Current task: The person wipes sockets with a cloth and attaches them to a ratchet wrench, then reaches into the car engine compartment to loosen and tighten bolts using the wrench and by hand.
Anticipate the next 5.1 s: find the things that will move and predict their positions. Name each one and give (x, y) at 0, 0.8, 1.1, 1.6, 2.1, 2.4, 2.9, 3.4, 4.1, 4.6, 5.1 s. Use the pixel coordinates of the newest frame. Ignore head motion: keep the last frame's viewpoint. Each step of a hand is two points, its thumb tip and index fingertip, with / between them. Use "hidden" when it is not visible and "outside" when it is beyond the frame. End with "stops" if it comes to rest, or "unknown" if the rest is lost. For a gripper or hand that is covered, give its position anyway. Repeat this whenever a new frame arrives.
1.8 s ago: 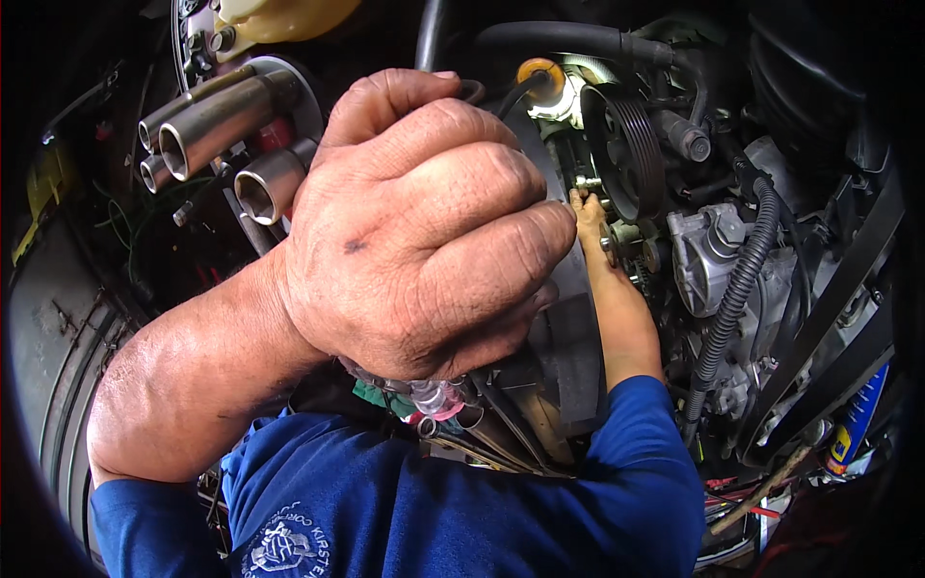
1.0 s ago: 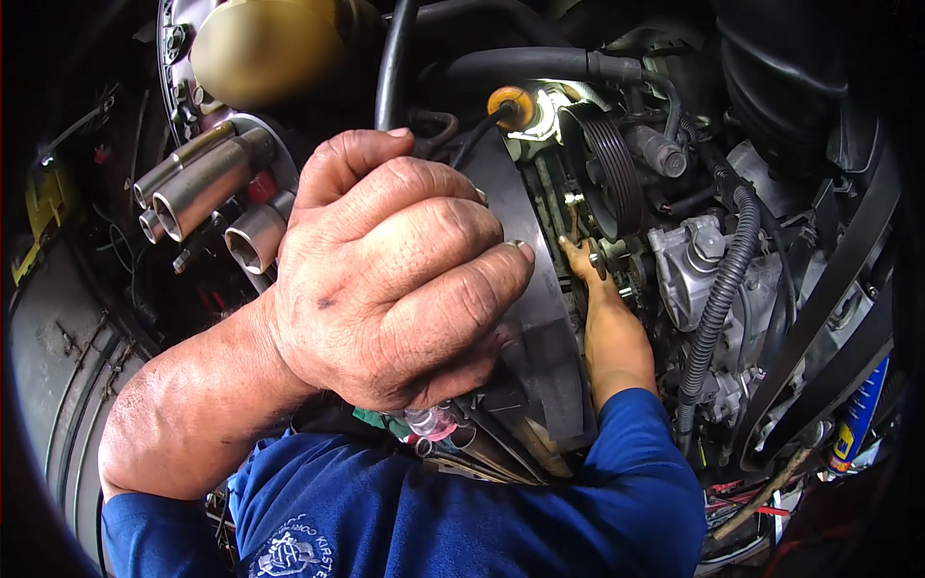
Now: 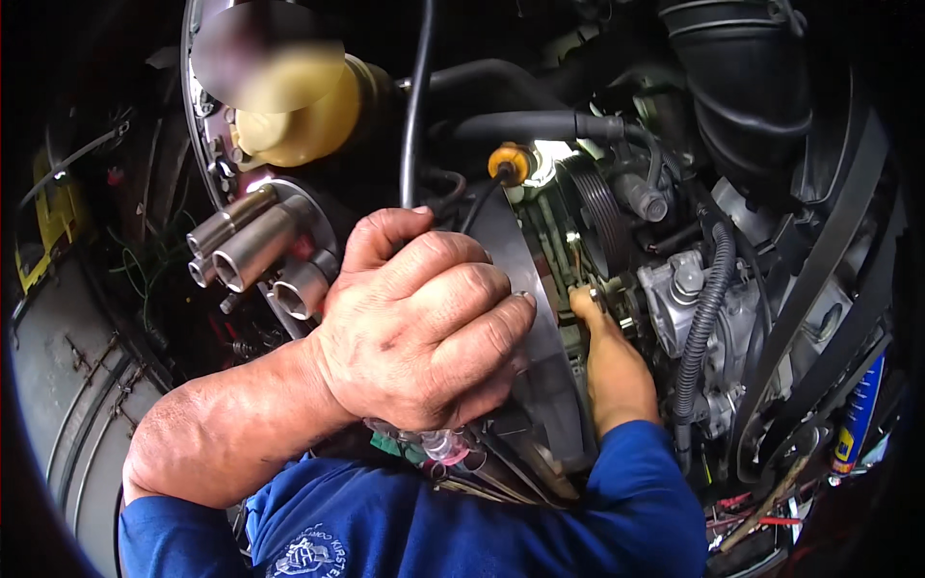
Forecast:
ratchet wrench: (575, 262) hidden hidden hidden hidden hidden hidden hidden hidden hidden (598, 260)
left hand: (490, 357)/(515, 299) (523, 321)/(558, 277) (527, 319)/(567, 279) (509, 312)/(553, 274) (507, 314)/(559, 280) (496, 315)/(545, 278) (488, 327)/(544, 284) (525, 329)/(556, 293) (495, 324)/(554, 282) (499, 337)/(551, 284) (497, 332)/(541, 283)
right hand: (564, 283)/(574, 290) (595, 292)/(619, 283) (603, 302)/(628, 290) (599, 297)/(625, 299) (603, 298)/(620, 301) (594, 293)/(612, 294) (577, 297)/(595, 287) (587, 283)/(607, 292) (583, 273)/(601, 275) (598, 276)/(601, 277) (589, 277)/(606, 276)

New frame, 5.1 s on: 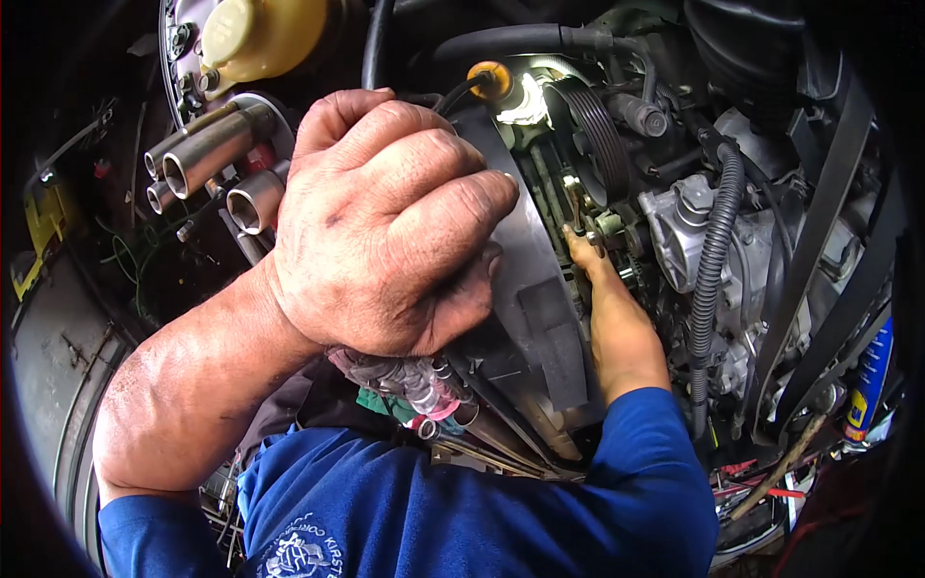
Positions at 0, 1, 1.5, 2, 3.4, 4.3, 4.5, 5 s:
ratchet wrench: (574, 204) (583, 217) (588, 213) (592, 209) (570, 197) hidden hidden hidden
left hand: (465, 247)/(509, 181) (476, 264)/(523, 197) (490, 248)/(522, 184) (488, 262)/(534, 196) (470, 258)/(513, 188) (459, 263)/(511, 188) (476, 263)/(524, 189) (481, 245)/(522, 179)
right hand: (565, 221)/(583, 221) (574, 244)/(582, 240) (585, 248)/(603, 239) (580, 206)/(596, 202) (568, 198)/(582, 200) (562, 199)/(572, 194) (571, 210)/(579, 205) (562, 252)/(560, 240)

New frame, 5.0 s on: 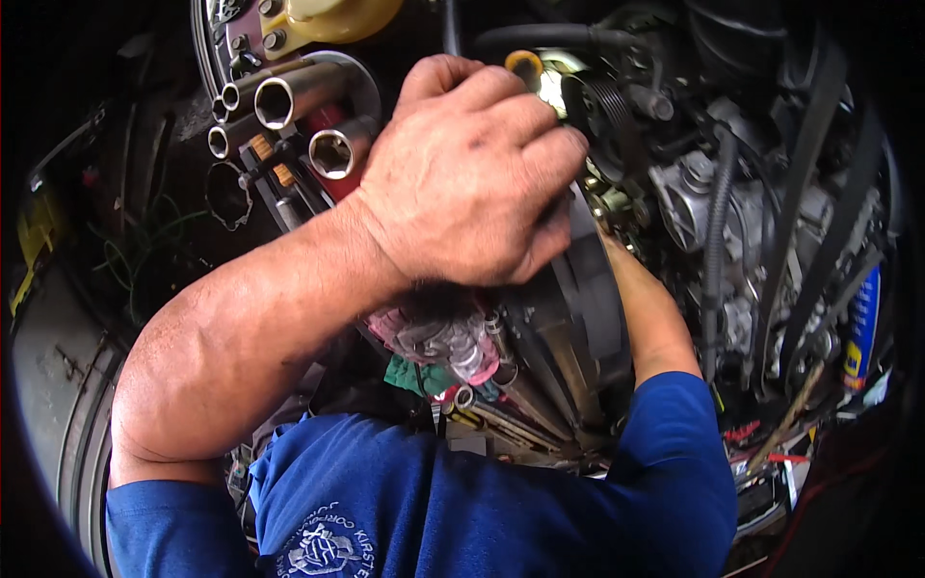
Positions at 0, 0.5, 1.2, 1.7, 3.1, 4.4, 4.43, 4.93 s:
ratchet wrench: hidden (643, 226) (522, 346) (512, 316) (479, 373) stops
socket extension bar: hidden hidden hidden hidden (355, 120) (346, 313) (344, 317) (356, 354)
small chrome socket: hidden hidden hidden hidden (430, 437) hidden hidden (376, 374)
left hand: (530, 203)/(567, 144) (562, 163)/(577, 118) (255, 380)/(261, 374) (420, 331)/(425, 302) (383, 127)/(374, 84) (361, 275)/(363, 287) (363, 278)/(366, 290) (364, 307)/(391, 305)
right hand: (563, 232)/(560, 222) (629, 231)/(622, 212) (521, 347)/(535, 336) (516, 312)/(534, 298) (414, 453)/(423, 433) (463, 338)/(484, 322) (479, 323)/(501, 307) (377, 382)/(386, 368)

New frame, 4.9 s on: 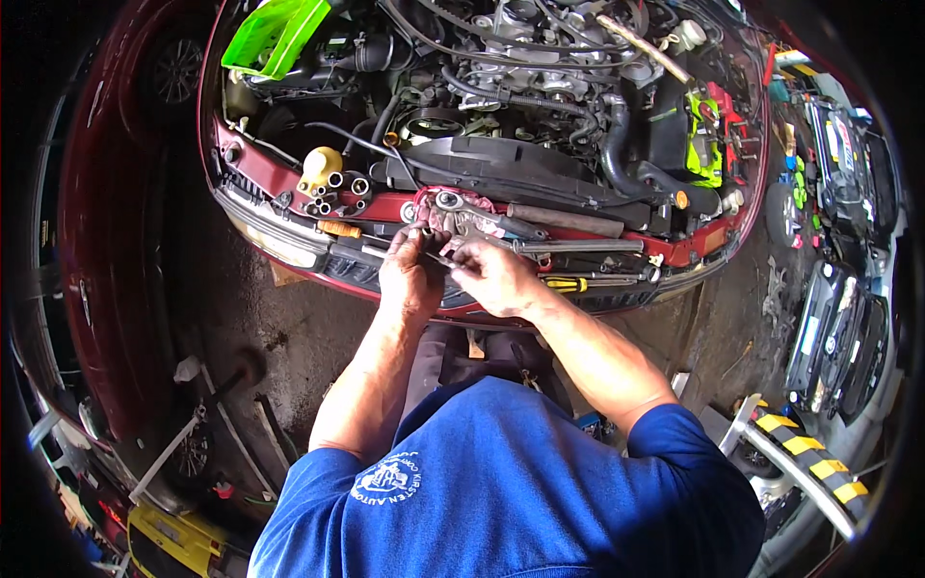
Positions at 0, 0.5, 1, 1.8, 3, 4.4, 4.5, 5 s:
ratchet wrench: (488, 215) (488, 215) (491, 211) (501, 243) hidden (502, 189) (501, 189) hidden
socket extension bar: (437, 259) (448, 259) (412, 245) (456, 232) hidden (488, 181) stops
small chrome socket: (457, 266) (468, 260) (428, 235) (436, 236) hidden (487, 167) stops
left hand: (414, 225)/(423, 218) (440, 247)/(444, 260) (391, 239)/(398, 248) (428, 220)/(435, 234) (440, 170)/(430, 148) (434, 184)/(424, 160) stops
right hand: (462, 269)/(458, 259) (477, 254)/(470, 248) (479, 207)/(481, 199) (497, 209)/(480, 242) (528, 186)/(531, 187) (496, 195)/(497, 189) (496, 196)/(498, 190) (482, 198)/(491, 196)

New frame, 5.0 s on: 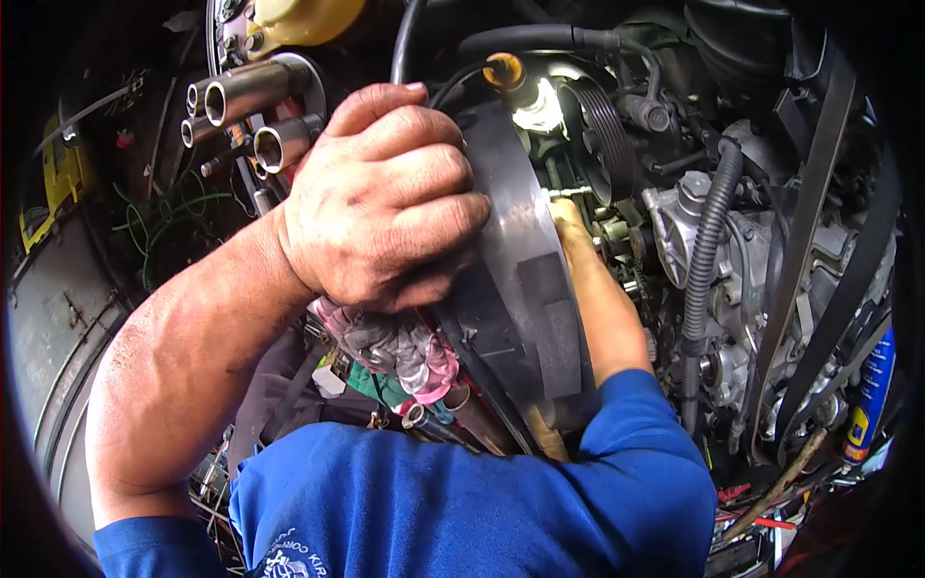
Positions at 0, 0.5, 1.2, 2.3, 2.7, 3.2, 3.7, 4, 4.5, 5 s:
ratchet wrench: hidden hidden hidden (587, 220) (584, 239) (555, 354) (438, 355) (444, 369) stops
socket extension bar: (564, 192) (549, 190) (572, 187) (590, 197) (579, 205) (521, 248) (514, 261) (508, 242) (621, 307) (597, 244)
small chrome socket: (584, 191) (561, 182) (590, 183) (608, 192) (592, 193) (498, 206) (509, 231) (565, 257) (613, 283) (603, 229)
left hand: (440, 258)/(482, 204) (432, 245)/(479, 194) (440, 240)/(487, 191) (463, 245)/(512, 199) (467, 228)/(504, 184) (496, 231)/(570, 135) (494, 221)/(523, 193) (485, 215)/(530, 187) (464, 214)/(525, 159) (436, 248)/(501, 181)
right hand: (539, 200)/(549, 207) (536, 222)/(547, 210) (539, 203)/(548, 205) (552, 220)/(564, 215) (537, 246)/(525, 232) (546, 345)/(548, 297) (437, 357)/(469, 331) (497, 312)/(542, 289) (617, 320)/(617, 302) (566, 242)/(563, 240)

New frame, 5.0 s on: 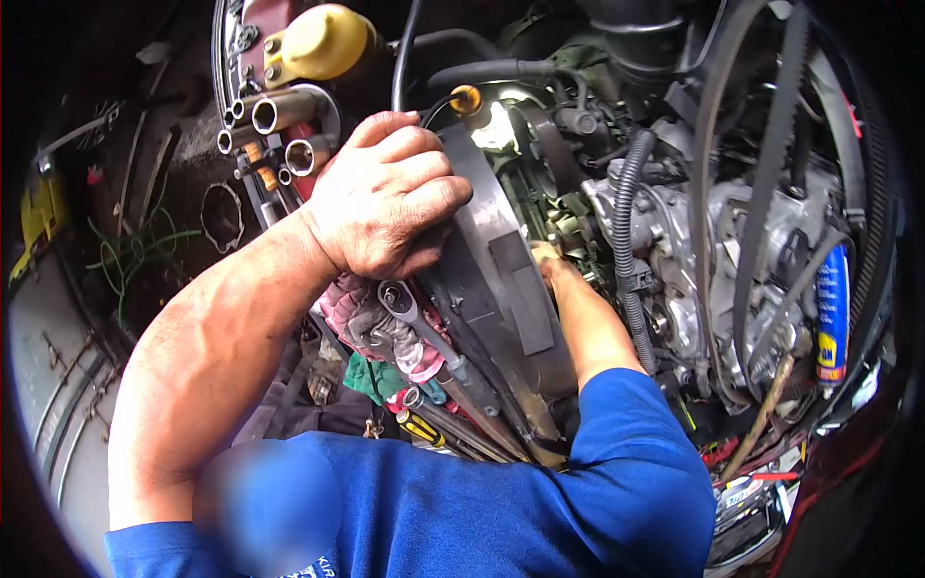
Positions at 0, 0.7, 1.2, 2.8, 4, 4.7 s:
socket extension bar: (542, 241) (519, 208) (521, 205) (501, 204) (538, 204) (523, 202)
small chrome socket: (545, 228) (533, 200) (538, 198) (519, 199) (554, 199) (540, 198)
right hand: (515, 249)/(511, 247) (512, 206)/(512, 201) (516, 191)/(520, 197) (513, 193)/(508, 192) (520, 194)/(517, 197) (519, 191)/(515, 193)

